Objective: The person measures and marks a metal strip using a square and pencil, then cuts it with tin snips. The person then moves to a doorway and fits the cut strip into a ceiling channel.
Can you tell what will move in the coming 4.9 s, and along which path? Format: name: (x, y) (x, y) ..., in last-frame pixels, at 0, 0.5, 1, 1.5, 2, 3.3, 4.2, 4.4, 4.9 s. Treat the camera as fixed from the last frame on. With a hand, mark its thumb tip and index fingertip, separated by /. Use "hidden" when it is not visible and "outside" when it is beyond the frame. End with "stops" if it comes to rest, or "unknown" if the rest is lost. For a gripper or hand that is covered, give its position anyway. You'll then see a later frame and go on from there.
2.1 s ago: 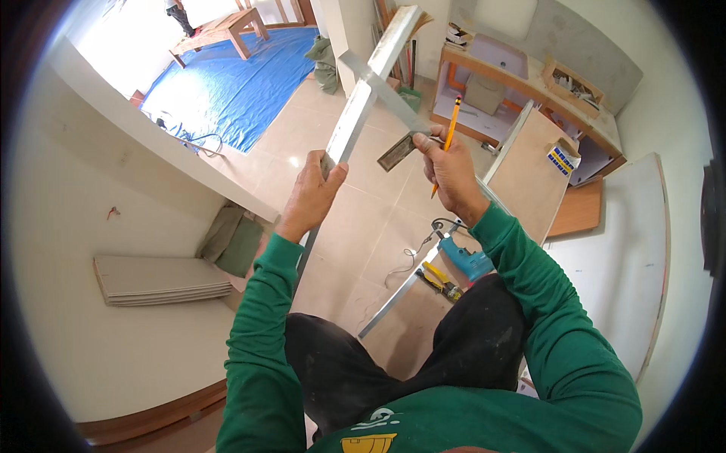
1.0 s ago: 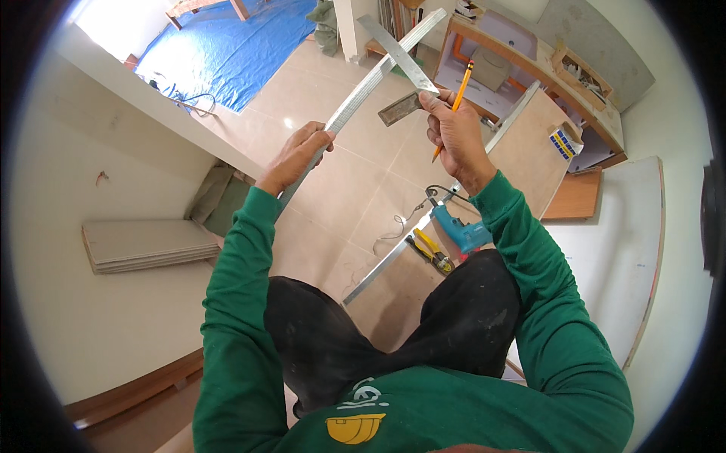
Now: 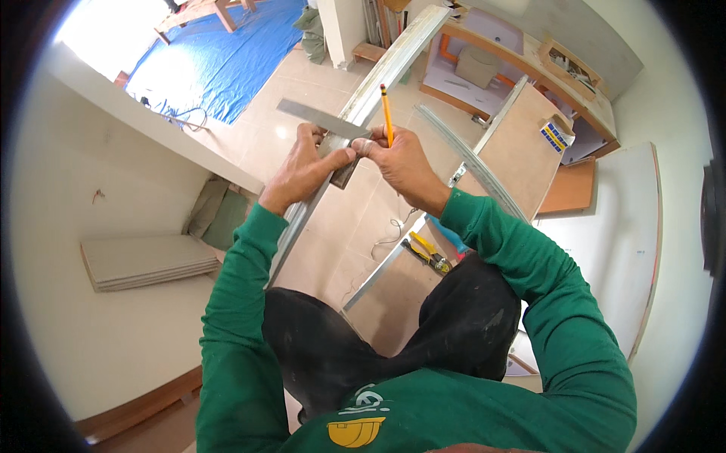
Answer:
galvanized metal channel strip: (338, 138) (336, 118) (338, 111) (338, 108) (337, 113) (353, 118) (347, 147) (337, 145) (332, 154)
steel try square: (335, 125) (329, 125) (333, 121) (328, 123) (323, 123) (328, 117) (420, 105) (515, 171) (483, 255)
yellow pencil: (388, 122) (374, 120) (373, 119) (367, 123) (380, 114) (386, 135) (460, 132) (530, 201) (510, 267)
left hand: (350, 153)/(318, 128) (355, 168)/(319, 124) (355, 163)/(322, 120) (348, 167)/(320, 124) (351, 165)/(321, 123) (359, 174)/(335, 123) (356, 188)/(326, 123) (338, 183)/(321, 140) (344, 178)/(327, 140)
right hand: (353, 142)/(361, 145) (345, 143)/(355, 146) (345, 139)/(355, 144) (343, 144)/(352, 148) (360, 128)/(365, 139) (366, 132)/(360, 119) (436, 124)/(431, 148) (517, 192)/(508, 202) (497, 268)/(496, 275)

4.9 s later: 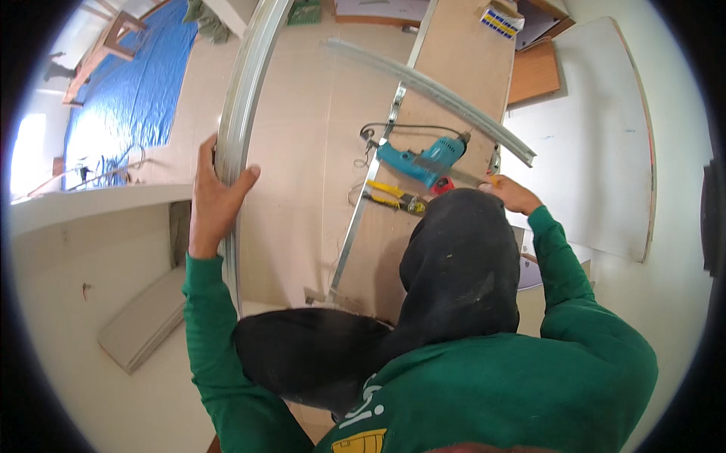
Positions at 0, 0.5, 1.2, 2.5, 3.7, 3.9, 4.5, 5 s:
galvanized metal channel strip: (231, 147) (265, 144) (278, 125) (275, 102) (281, 115) (278, 115) (275, 112) (291, 106)
steel try square: (459, 176) (388, 223) (287, 117) (260, 120) (258, 126) (260, 129) (255, 125) (268, 115)
yellow pencil: (495, 181) (410, 219) (346, 115) (316, 117) (352, 116) (364, 111) (366, 132) (366, 117)
left hand: (254, 167)/(222, 133) (272, 169)/(262, 146) (296, 153)/(254, 135) (300, 174)/(256, 120) (301, 179)/(263, 128) (300, 182)/(262, 132) (293, 181)/(257, 127) (307, 178)/(271, 118)
right hand: (479, 186)/(481, 193) (414, 214)/(423, 220) (320, 131)/(345, 149) (287, 134)/(309, 149) (314, 120)/(317, 142) (336, 107)/(332, 121) (339, 135)/(336, 127) (313, 128)/(311, 142)

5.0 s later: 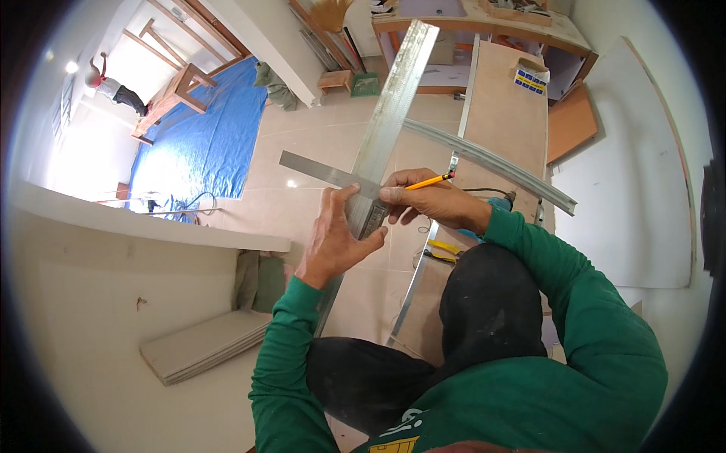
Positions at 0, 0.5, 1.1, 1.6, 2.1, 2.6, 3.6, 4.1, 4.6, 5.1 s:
galvanized metal channel strip: (366, 176) (363, 201) (381, 204) (381, 213) stops
steel try square: (349, 181) (428, 109) (449, 88) (366, 136) (346, 150) (347, 134) (347, 138) (347, 139) (345, 136) (353, 131)
yellow pencil: (423, 183) (489, 150) (507, 141) (442, 154) (432, 150) (442, 145) (438, 148) stops
left hand: (378, 232)/(351, 184) (356, 238)/(341, 201) (372, 251)/(353, 208) (364, 159)/(377, 149) (357, 146)/(375, 153) (356, 136)/(380, 146) (366, 140)/(379, 140) (370, 138)/(377, 153) (364, 137)/(375, 157) (367, 133)/(378, 155)
right hand: (384, 192)/(382, 204) (453, 129)/(445, 135) (481, 104)/(478, 111) (409, 129)/(413, 138) (397, 133)/(399, 140) (399, 124)/(401, 127) (397, 129)/(402, 133) stops

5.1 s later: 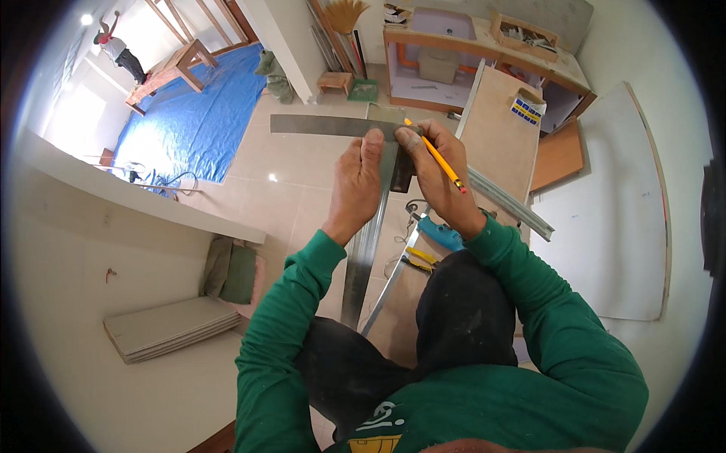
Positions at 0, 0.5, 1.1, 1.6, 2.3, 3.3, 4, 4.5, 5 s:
galvanized metal channel strip: (373, 213) (356, 221) (349, 227) (348, 230) (286, 263) (295, 253) (315, 260) (321, 249) (261, 214)
steel try square: (363, 128) (343, 136) (338, 143) (352, 150) (502, 148) (495, 150) stops
yellow pencil: (436, 155) (425, 158) (415, 152) (431, 171) (516, 167) (513, 167) stops
yellow and black tin snips: (421, 260) (421, 260) (421, 260) (421, 260) (421, 260) (421, 260) (421, 260) (421, 260) (449, 264)
left hand: (376, 132)/(380, 156) (354, 136)/(361, 160) (346, 146)/(352, 159) (351, 158)/(352, 172) (292, 192)/(286, 207) (289, 182)/(286, 196) (321, 187)/(312, 202) (333, 190)/(330, 195) (190, 126)/(212, 128)
right hand: (404, 133)/(404, 140) (406, 149)/(398, 136) (397, 151)/(393, 149) (389, 165)/(383, 172) (505, 162)/(507, 166) (507, 172)/(516, 176) (463, 285)/(470, 282) (469, 282)/(475, 279) (461, 266)/(462, 260)

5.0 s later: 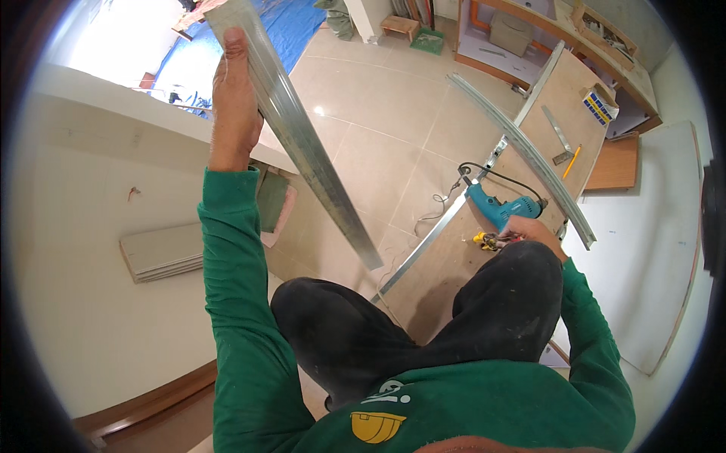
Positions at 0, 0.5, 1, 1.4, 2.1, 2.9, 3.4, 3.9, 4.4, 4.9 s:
galvanized metal channel strip: (301, 142) (318, 137) (384, 93) (429, 40) (354, 88) (329, 76) (304, 68) (292, 78) (321, 63) (352, 61)
yellow and black tin snips: (490, 241) (458, 250) (462, 104) (471, 50) (438, 67) (407, 57) (398, 63) (366, 96) (391, 70) (387, 51)
left hand: (231, 34)/(258, 41) (228, 41)/(257, 43) outside (424, 86)/(360, 8) (391, 102)/(377, 96) (388, 115)/(384, 82) (335, 79)/(344, 67) (318, 59)/(329, 51) (354, 75)/(346, 57) (382, 82)/(378, 66)
right hand: (501, 248)/(504, 241) (455, 254)/(455, 237) (434, 120)/(435, 106) (435, 30)/(441, 33) (415, 48)/(410, 45) (387, 73)/(374, 64) (385, 77)/(374, 92) (359, 130)/(368, 121) (369, 105)/(381, 108) (372, 88)/(377, 91)

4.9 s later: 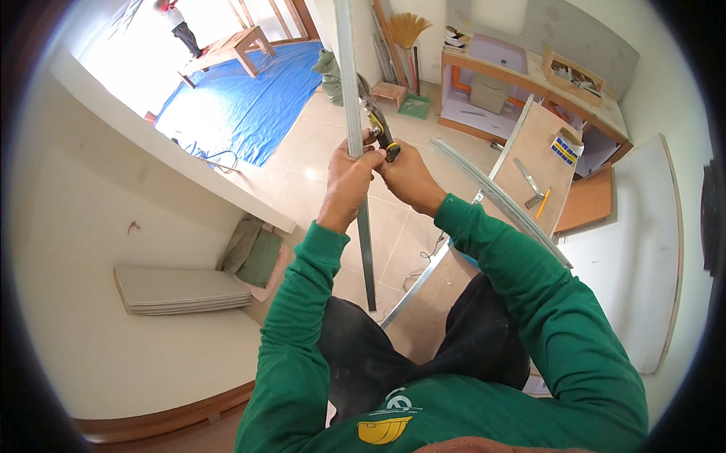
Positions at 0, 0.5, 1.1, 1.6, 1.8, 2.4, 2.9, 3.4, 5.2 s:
galvanized metal channel strip: (354, 134) (340, 138) (331, 136) (308, 159) (310, 154) (323, 149) (345, 156) stops
yellow and black tin snips: (379, 125) (372, 124) (391, 139) (358, 172) (359, 174) (393, 170) (404, 170) (411, 159) (403, 169)
left hand: (377, 151)/(373, 138) (372, 152)/(366, 133) (358, 148)/(347, 132) (326, 139)/(326, 135) (338, 140)/(327, 141) (335, 160)/(321, 154) (355, 171)/(342, 166) (359, 168)/(341, 163) (360, 155)/(342, 166)
right hand: (368, 156)/(372, 158) (364, 156)/(364, 159) (391, 162)/(366, 161) (371, 160)/(362, 191) (352, 190)/(359, 198) (415, 195)/(403, 174) (420, 202)/(409, 174) (422, 191)/(414, 175) (418, 198)/(422, 183)

